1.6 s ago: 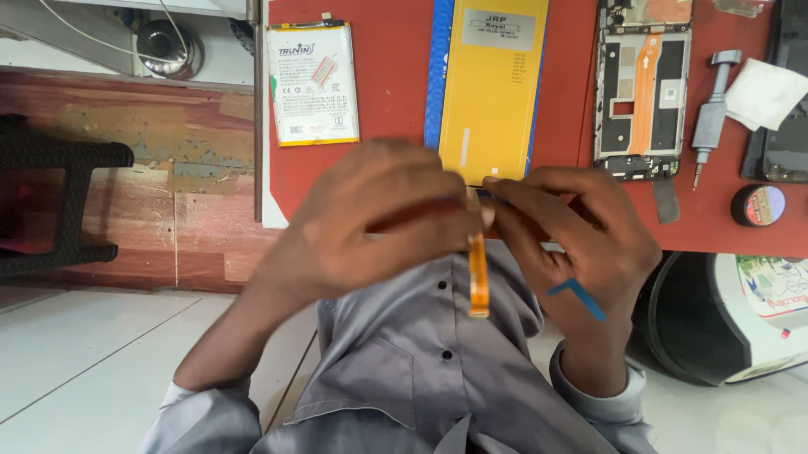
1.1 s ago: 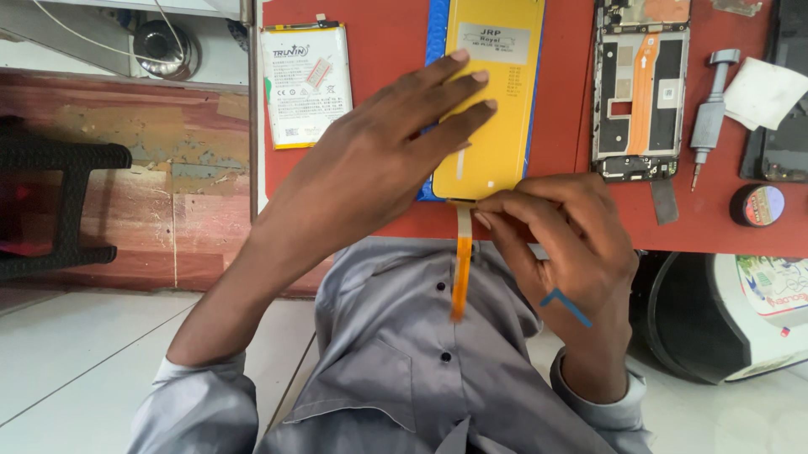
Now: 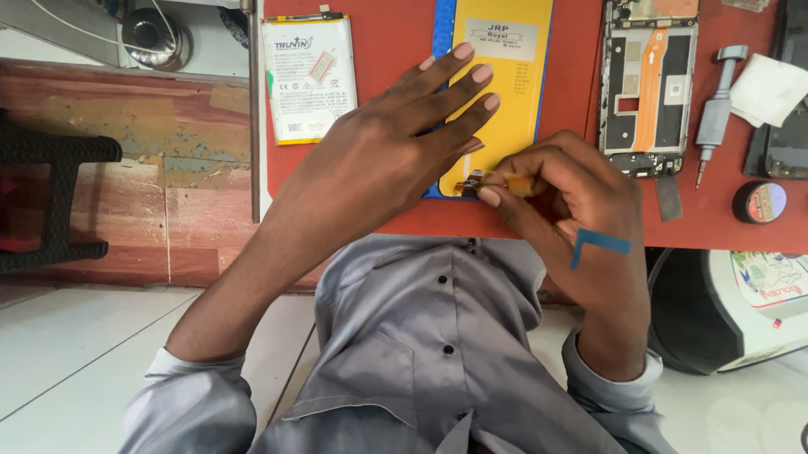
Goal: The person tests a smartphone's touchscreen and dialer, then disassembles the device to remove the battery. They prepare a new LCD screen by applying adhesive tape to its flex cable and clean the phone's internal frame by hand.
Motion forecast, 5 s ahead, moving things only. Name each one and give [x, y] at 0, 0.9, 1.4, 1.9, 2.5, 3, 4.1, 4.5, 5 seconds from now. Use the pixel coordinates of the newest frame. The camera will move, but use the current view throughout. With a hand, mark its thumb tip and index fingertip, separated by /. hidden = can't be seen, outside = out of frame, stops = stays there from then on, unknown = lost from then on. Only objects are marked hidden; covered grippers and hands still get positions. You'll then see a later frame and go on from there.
L-shaped blue tape strip: [591, 240] [584, 238] [589, 231] [615, 209] [620, 185] [630, 178] [591, 187] [590, 174] [595, 171]
left hand: [459, 154]/[485, 106] [463, 151]/[484, 107] [462, 145]/[478, 109] [459, 149]/[481, 105] [478, 177]/[464, 10] [477, 176]/[459, 9] [449, 136]/[465, 38] [436, 112]/[466, 44] [442, 119]/[467, 56]
right hand: [487, 193]/[503, 175] [479, 187]/[496, 174] [486, 182]/[501, 175] [485, 184]/[523, 132] [483, 185]/[520, 126] [508, 162]/[526, 118] [465, 173]/[520, 126] [469, 152]/[518, 123] [468, 162]/[518, 123]

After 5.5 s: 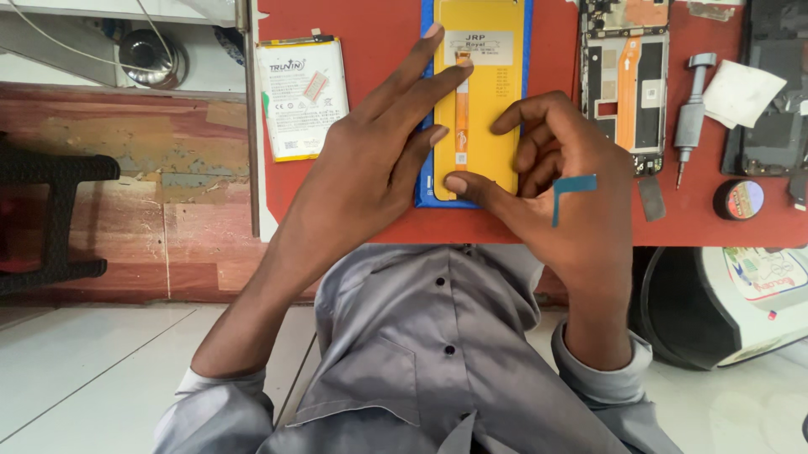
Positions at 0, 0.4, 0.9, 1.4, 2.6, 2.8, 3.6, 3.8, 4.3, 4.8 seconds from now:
L-shaped blue tape strip: [568, 185] [584, 184] [575, 188] [568, 194] [578, 205] [576, 204] [550, 244] [548, 245] [563, 240] [580, 255]
left hand: [434, 134]/[457, 76] [437, 140]/[454, 80] [428, 138]/[459, 82] [426, 142]/[461, 88] [450, 182]/[476, 98] [442, 156]/[472, 91] [440, 142]/[449, 58] [442, 138]/[439, 66] [533, 250]/[557, 191] [567, 277]/[584, 264]
right hand: [451, 184]/[502, 133] [465, 186]/[505, 131] [455, 184]/[505, 136] [449, 188]/[504, 139] [479, 183]/[501, 139] [477, 186]/[503, 140] [453, 219]/[464, 163] [453, 222]/[463, 162] [492, 216]/[505, 170] [506, 228]/[512, 163]

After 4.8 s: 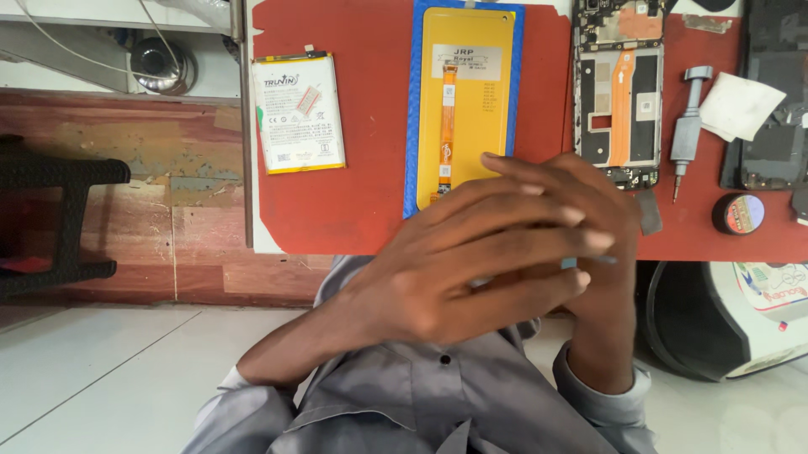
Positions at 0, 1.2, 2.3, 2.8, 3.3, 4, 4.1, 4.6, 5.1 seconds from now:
left hand: [561, 284]/[577, 271] [439, 233]/[437, 206] [451, 234]/[455, 200] [490, 266]/[456, 201] [479, 251]/[462, 195] [456, 263]/[431, 194] [452, 263]/[429, 193] [450, 259]/[420, 183] [443, 258]/[412, 180]
right hand: [502, 234]/[508, 171] [741, 282]/[746, 273] unknown

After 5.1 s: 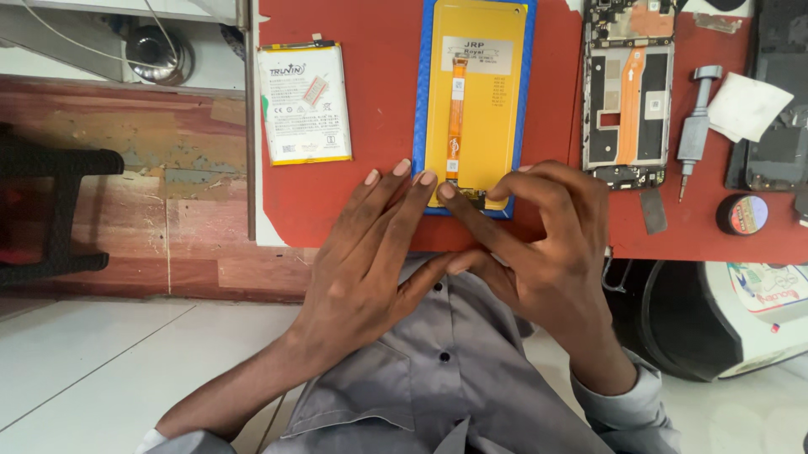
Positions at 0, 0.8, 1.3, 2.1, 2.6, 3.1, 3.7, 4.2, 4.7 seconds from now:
phone internal frame: [627, 92] [627, 92] [627, 92] [627, 92] [627, 92] [621, 82] [707, 66] [483, 224] [557, 236]
white phone battery: [306, 103] [306, 103] [306, 103] [303, 98] [311, 100] [323, 103] stops
left hand: [449, 256]/[420, 177] [450, 256]/[427, 180] [443, 260]/[429, 191] [351, 134]/[337, 91] [357, 129]/[355, 92] [445, 177]/[444, 152] [484, 197]/[486, 179] [466, 169]/[469, 66] [427, 126]/[549, 120]
right hand: [442, 262]/[449, 198] [450, 262]/[461, 198] [455, 255]/[468, 191] [452, 246]/[464, 190] [473, 218]/[493, 180] [558, 141]/[648, 87] [692, 114]/[734, 75] [545, 262]/[531, 230] [651, 226]/[691, 235]

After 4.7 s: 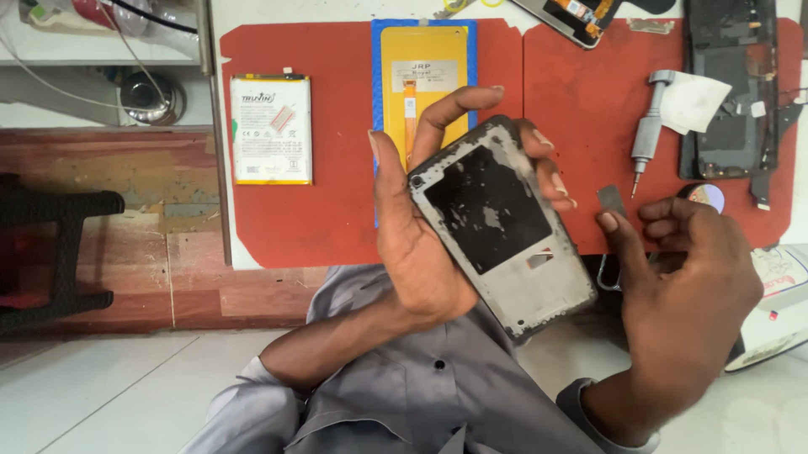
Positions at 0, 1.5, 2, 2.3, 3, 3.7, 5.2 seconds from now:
phone internal frame: [502, 230] [539, 216] [520, 210] [527, 211] [513, 211] [504, 215] [500, 211]
left hand: [374, 139]/[485, 122] [442, 138]/[576, 135] [446, 142]/[565, 151] [448, 143]/[575, 162] [455, 142]/[561, 167] [458, 156]/[557, 159] [458, 153]/[549, 164]
right hand: [610, 213]/[649, 218] [570, 168]/[594, 148] [537, 165]/[561, 158] [558, 161]/[580, 152] [538, 170]/[553, 163] [524, 185]/[538, 175] [519, 173]/[532, 167]

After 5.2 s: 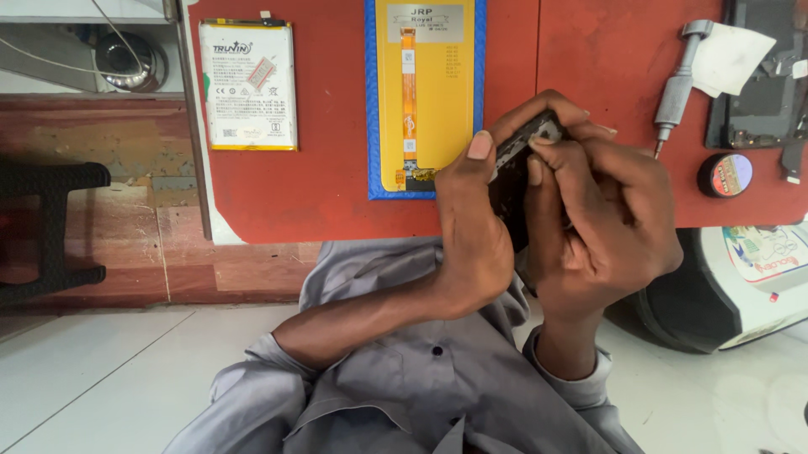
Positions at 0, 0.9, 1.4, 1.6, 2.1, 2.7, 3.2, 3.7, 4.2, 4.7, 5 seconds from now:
phone internal frame: [515, 195] [513, 194] [523, 199] [526, 200] [519, 200] [516, 199] [516, 198] [544, 210] [552, 211] [553, 206] [546, 209]
left hand: [472, 129]/[572, 145] [468, 131]/[568, 148] [479, 134]/[576, 140] [488, 142]/[584, 152] [478, 137]/[578, 143] [475, 133]/[573, 134] [479, 130]/[579, 136] [494, 129]/[591, 131] [491, 129]/[591, 131] [503, 135]/[592, 105] [491, 125]/[599, 100]
right hand: [538, 155]/[553, 147] [538, 156]/[554, 148] [551, 156]/[566, 145] [566, 159]/[582, 140] [557, 154]/[575, 142] [547, 158]/[561, 144] [547, 162]/[564, 149] [573, 148]/[595, 138] [586, 150]/[619, 133] [590, 135]/[617, 123] [573, 143]/[600, 129]

